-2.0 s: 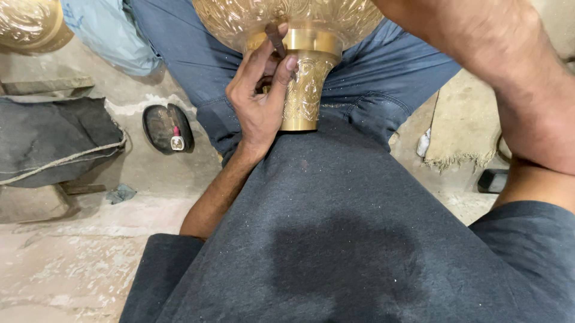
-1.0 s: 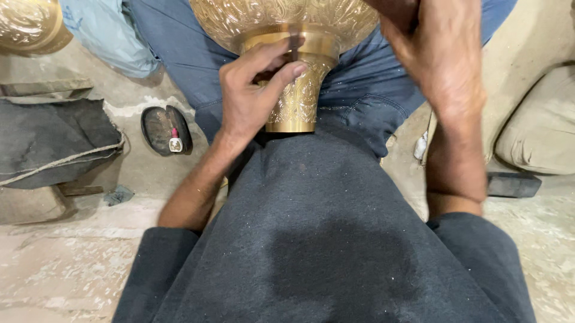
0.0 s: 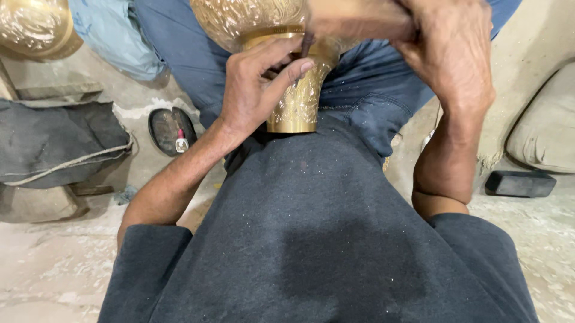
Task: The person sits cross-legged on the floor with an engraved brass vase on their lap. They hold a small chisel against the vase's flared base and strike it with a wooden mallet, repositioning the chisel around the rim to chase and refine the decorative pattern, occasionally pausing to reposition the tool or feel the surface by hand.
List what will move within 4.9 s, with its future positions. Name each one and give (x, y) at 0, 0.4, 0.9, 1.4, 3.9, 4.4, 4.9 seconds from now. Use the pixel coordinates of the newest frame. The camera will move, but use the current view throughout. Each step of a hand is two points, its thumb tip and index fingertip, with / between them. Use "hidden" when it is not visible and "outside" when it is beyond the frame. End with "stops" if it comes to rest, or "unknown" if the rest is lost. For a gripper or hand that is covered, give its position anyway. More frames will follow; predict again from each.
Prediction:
small metal chisel: (305, 50) (306, 45) (307, 44) (307, 47) (277, 52) (282, 55) (282, 51)
wooden mallet stick: (364, 20) (418, 16) (396, 20) (360, 24) (383, 4) (337, 18) hidden
left hand: (307, 67)/(302, 37) (308, 67)/(304, 39) (307, 69)/(303, 43) (307, 67)/(303, 40) (286, 73)/(276, 42) (287, 73)/(278, 45) (288, 74)/(282, 43)
right hand: (408, 15)/(422, 7) (388, 34)/(405, 12) (383, 41)/(403, 19) (386, 39)/(402, 17) (377, 20)/(394, 5) (381, 26)/(397, 4) outside/(404, 5)

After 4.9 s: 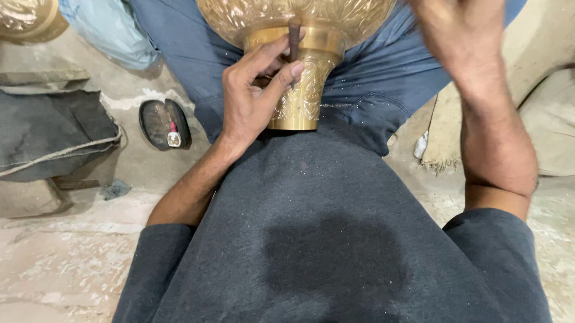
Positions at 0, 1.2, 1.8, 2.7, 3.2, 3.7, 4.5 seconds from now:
small metal chisel: (294, 47) (320, 66) (319, 65) (324, 65) (326, 65) (328, 67) (323, 75)
wooden mallet stick: hidden (367, 47) (418, 37) (425, 41) (431, 40) (420, 40) (374, 56)
left hand: (299, 70)/(294, 39) (317, 87)/(315, 58) (317, 88)/(317, 59) (317, 90)/(320, 63) (321, 89)/(325, 62) (320, 91)/(326, 63) (317, 93)/(323, 68)
right hand: outside/(416, 6) (383, 71)/(394, 45) (392, 58)/(405, 43) (390, 53)/(406, 41) (392, 53)/(413, 31) (390, 66)/(411, 52) (396, 65)/(413, 54)

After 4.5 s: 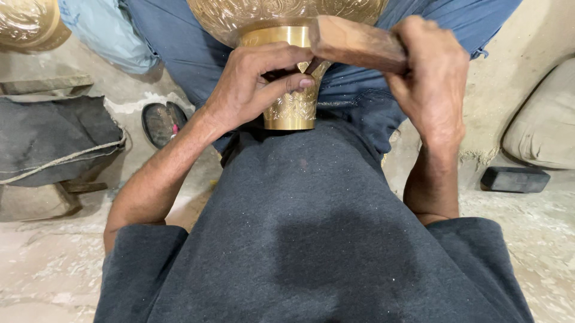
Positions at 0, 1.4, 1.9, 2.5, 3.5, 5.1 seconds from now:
small metal chisel: (313, 67) (315, 69) (317, 65) (279, 59) (281, 71) (281, 70)
wooden mallet stick: (364, 45) (368, 45) (412, 38) (401, 44) (393, 5) hidden
left hand: (307, 85)/(312, 60) (310, 87)/(318, 58) (306, 88)/(319, 57) (289, 75)/(288, 47) (288, 92)/(283, 63) (288, 89)/(282, 63)
right hand: (387, 53)/(403, 40) (399, 59)/(413, 41) (386, 56)/(407, 42) (382, 63)/(408, 57) (372, 15)/(394, 17) (370, 16)/(375, 14)

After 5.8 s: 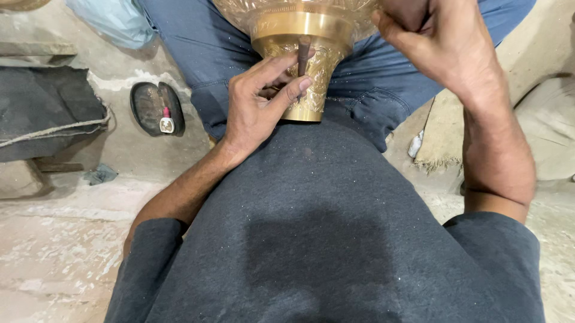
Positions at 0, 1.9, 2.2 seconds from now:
small metal chisel: (302, 63) (291, 73) (291, 69)
wooden mallet stick: (409, 13) (346, 26) (345, 9)
left hand: (306, 85)/(302, 56) (298, 89)/(290, 62) (298, 87)/(292, 59)
right hand: (392, 38)/(400, 25) (389, 20)/(413, 9) (399, 22)/(419, 15)

